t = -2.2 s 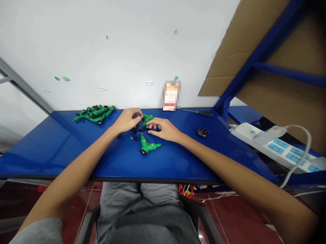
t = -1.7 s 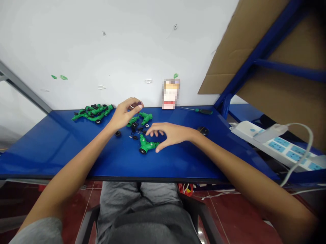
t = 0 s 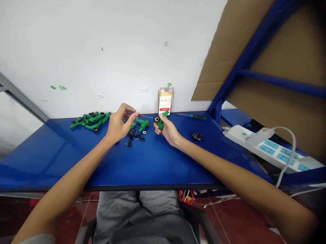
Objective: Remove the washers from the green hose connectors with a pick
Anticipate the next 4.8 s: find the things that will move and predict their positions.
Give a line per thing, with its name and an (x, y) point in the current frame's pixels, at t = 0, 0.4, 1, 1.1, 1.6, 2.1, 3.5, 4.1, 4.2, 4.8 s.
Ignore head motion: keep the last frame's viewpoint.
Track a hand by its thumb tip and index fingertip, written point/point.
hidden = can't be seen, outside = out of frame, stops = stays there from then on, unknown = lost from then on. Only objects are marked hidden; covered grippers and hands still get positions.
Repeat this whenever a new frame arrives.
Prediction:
green Y-shaped hose connector: (161, 121) (162, 120) (163, 119) (163, 118) (163, 118) (164, 118) (161, 118) (158, 119) (158, 119) (154, 123)
thin metal pick: (138, 115) (141, 119) (148, 124) (148, 124) (147, 123) (148, 124) (133, 120) (126, 123) (126, 123) (131, 123)
small white washer: (157, 119) (158, 118) (159, 116) (159, 116) (159, 116) (159, 115) (134, 121) (133, 124) (134, 124) (138, 133)
black threaded adapter ring: (157, 119) (158, 118) (159, 116) (159, 116) (159, 116) (159, 115) (153, 120) (152, 122) (151, 123) hidden
left hand: (139, 113)/(135, 114) (143, 120)/(139, 118) (149, 126)/(149, 126) (149, 126)/(149, 127) (149, 125)/(149, 129) (150, 124)/(151, 130) (134, 123)/(134, 129) (133, 125)/(120, 130) (134, 125)/(119, 130) (138, 116)/(137, 123)
right hand: (159, 112)/(158, 122) (160, 112)/(159, 121) (164, 109)/(161, 120) (165, 109)/(162, 119) (164, 110)/(162, 119) (164, 109)/(161, 119) (155, 115)/(157, 123) (153, 117)/(157, 125) (152, 118)/(156, 126) (148, 125)/(149, 127)

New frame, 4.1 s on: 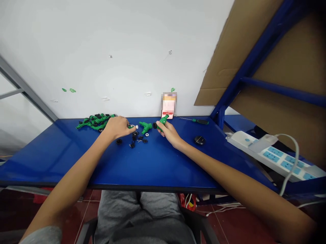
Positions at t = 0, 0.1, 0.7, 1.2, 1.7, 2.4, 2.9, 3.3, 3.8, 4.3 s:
green Y-shaped hose connector: (161, 123) (161, 123) (157, 126) (153, 134) (151, 140) (151, 147) (151, 141) (153, 129) stops
thin metal pick: (130, 125) (130, 125) (135, 126) (139, 127) (135, 128) (134, 128) (128, 119) (135, 128) (133, 124) (136, 125)
small white washer: (137, 127) (137, 127) (141, 135) stops
black threaded adapter ring: (155, 125) (154, 126) hidden hidden hidden hidden hidden (166, 128) hidden hidden
left hand: (137, 127)/(124, 132) (137, 127)/(123, 131) (142, 119)/(141, 125) (152, 130)/(152, 126) (150, 135)/(150, 134) (149, 136)/(149, 137) (142, 122)/(143, 123) (133, 128)/(141, 130) (145, 125)/(148, 121) (151, 129)/(150, 126)
right hand: (156, 121)/(160, 129) (156, 121)/(159, 129) (151, 129)/(152, 130) (146, 138)/(154, 138) (146, 146)/(157, 145) (148, 155)/(155, 152) (147, 146)/(155, 141) (152, 132)/(156, 131) (149, 131)/(152, 133) (149, 133)/(150, 131)

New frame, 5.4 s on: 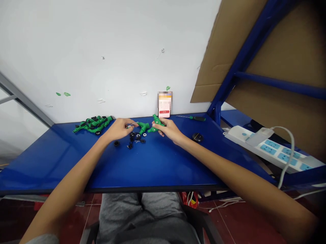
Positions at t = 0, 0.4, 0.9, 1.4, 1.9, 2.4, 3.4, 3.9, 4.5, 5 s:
green Y-shaped hose connector: (157, 123) (158, 123) (157, 125) (151, 127) (151, 129) (153, 127) (157, 126) (160, 126) (162, 125) (159, 128)
thin metal pick: (128, 126) (131, 124) (135, 120) (134, 122) (136, 124) (142, 134) (140, 126) (138, 124) (146, 130) (147, 132)
black threaded adapter ring: hidden hidden hidden hidden (145, 129) (146, 127) (143, 127) (136, 133) hidden hidden
large white washer: hidden hidden hidden hidden hidden hidden (152, 125) (158, 125) (162, 125) (157, 130)
left hand: (132, 127)/(138, 127) (127, 129)/(135, 126) (136, 126)/(138, 126) (144, 122)/(144, 125) (146, 126)/(146, 120) (147, 128)/(144, 132) (146, 127)/(145, 126) (137, 127)/(139, 126) (146, 131)/(147, 135) (149, 133)/(150, 136)
right hand: (152, 125)/(152, 124) (153, 122)/(153, 122) (152, 129)/(153, 123) (150, 125)/(149, 126) (148, 126)/(148, 128) (147, 125)/(152, 126) (154, 125)/(156, 124) (158, 118)/(156, 121) (158, 117)/(158, 120) (153, 120)/(155, 123)

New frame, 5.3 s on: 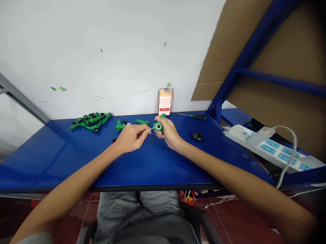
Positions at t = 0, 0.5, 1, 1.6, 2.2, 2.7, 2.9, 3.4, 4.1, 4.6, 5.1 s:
green Y-shaped hose connector: (160, 125) (161, 125) (162, 124) (162, 123) (161, 124) (160, 124) (160, 124) (159, 125) (158, 126) (157, 126) (153, 128)
thin metal pick: (148, 129) (148, 130) (148, 129) (146, 122) (131, 127) (129, 127) (129, 127) (128, 125) (135, 129) (135, 127) (139, 123)
large white washer: (158, 127) (159, 126) (161, 125) (147, 123) (137, 126) (137, 127) (137, 127) (138, 134) (138, 134) (138, 134) hidden
left hand: (149, 130)/(150, 135) (150, 130)/(150, 135) (153, 129)/(153, 135) (146, 123)/(148, 127) (138, 129)/(130, 133) (137, 130)/(122, 131) (137, 129)/(121, 131) (136, 128)/(120, 131) (138, 132)/(133, 135) (138, 130)/(132, 134) (144, 131)/(143, 124)
right hand: (155, 118)/(156, 120) (156, 117)/(156, 120) (156, 117)/(158, 121) (157, 117)/(159, 120) (156, 117)/(159, 120) (153, 119)/(158, 121) (153, 119)/(157, 121) (152, 120)/(156, 122) (152, 121)/(155, 123) (152, 122)/(154, 124) (149, 126)/(152, 126)

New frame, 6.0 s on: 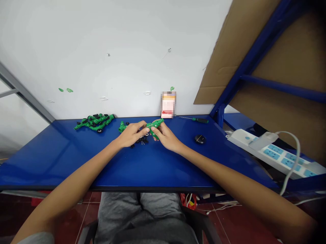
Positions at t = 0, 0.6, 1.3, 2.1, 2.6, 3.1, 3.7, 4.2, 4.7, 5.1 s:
green Y-shaped hose connector: (154, 128) (153, 128) (153, 130) (153, 129) (153, 130) (153, 129) (153, 128) (150, 129) (136, 121) (137, 126)
thin metal pick: (142, 128) (140, 126) (143, 125) (143, 125) (143, 126) (144, 125) (141, 128) (146, 131) (131, 115) (130, 120)
left hand: (151, 129)/(147, 133) (151, 132)/(150, 125) (149, 134)/(150, 126) (151, 131)/(150, 126) (150, 132)/(151, 125) (150, 132)/(150, 128) (150, 132)/(149, 129) (152, 133)/(152, 127) (133, 121)/(134, 120) (134, 125)/(132, 126)

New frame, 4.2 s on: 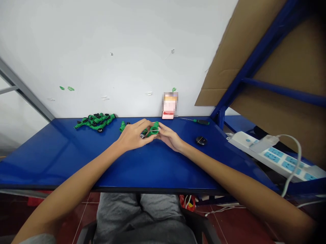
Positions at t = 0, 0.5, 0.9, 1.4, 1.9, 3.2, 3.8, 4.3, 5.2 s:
green Y-shaped hose connector: (152, 129) (137, 121) (138, 126) (138, 126) (140, 128) (139, 128) (137, 126) (138, 129) (137, 130)
thin metal pick: (148, 131) (133, 114) (132, 120) (131, 119) (134, 122) (137, 120) (133, 120) (133, 120) (127, 119)
left hand: (154, 134)/(153, 128) (135, 121)/(136, 120) (136, 125)/(134, 126) (136, 123)/(134, 126) (137, 125)/(134, 127) (142, 129)/(134, 126) (139, 124)/(133, 124) (135, 125)/(134, 126) (129, 121)/(128, 125)
right hand: (156, 128)/(152, 126) (153, 130)/(150, 127) (153, 136)/(149, 137) (152, 138)/(149, 139) (152, 138)/(149, 141) (152, 139)/(149, 141) (152, 140)/(148, 140) (152, 140)/(148, 141) (151, 143)/(148, 142)

